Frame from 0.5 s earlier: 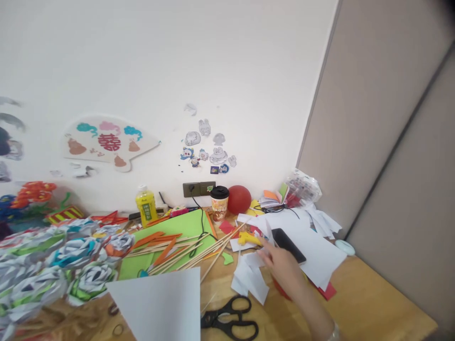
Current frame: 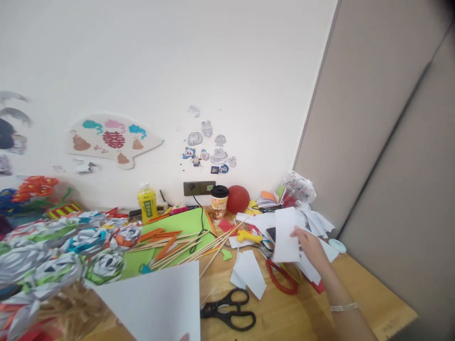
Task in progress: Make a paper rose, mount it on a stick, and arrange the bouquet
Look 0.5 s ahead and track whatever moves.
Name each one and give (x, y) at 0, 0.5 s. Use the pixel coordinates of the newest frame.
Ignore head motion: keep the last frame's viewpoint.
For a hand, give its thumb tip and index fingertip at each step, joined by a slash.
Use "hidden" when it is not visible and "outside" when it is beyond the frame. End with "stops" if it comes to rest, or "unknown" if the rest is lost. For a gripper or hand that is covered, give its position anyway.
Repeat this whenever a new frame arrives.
white paper offcut strip: (286, 235) (321, 254)
right hand: (295, 229)/(291, 239) (293, 258)/(290, 253)

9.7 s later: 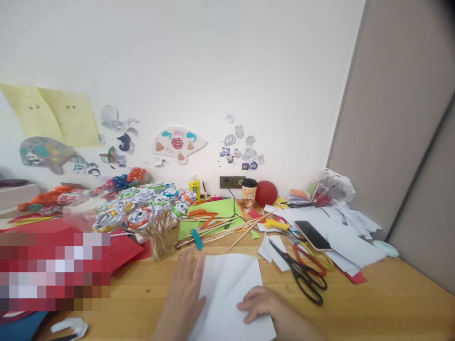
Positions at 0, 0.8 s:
large folded white paper sheet: (229, 296) (231, 307)
left hand: (201, 292)/(208, 260) outside/(227, 313)
right hand: outside/(245, 325) outside/(254, 331)

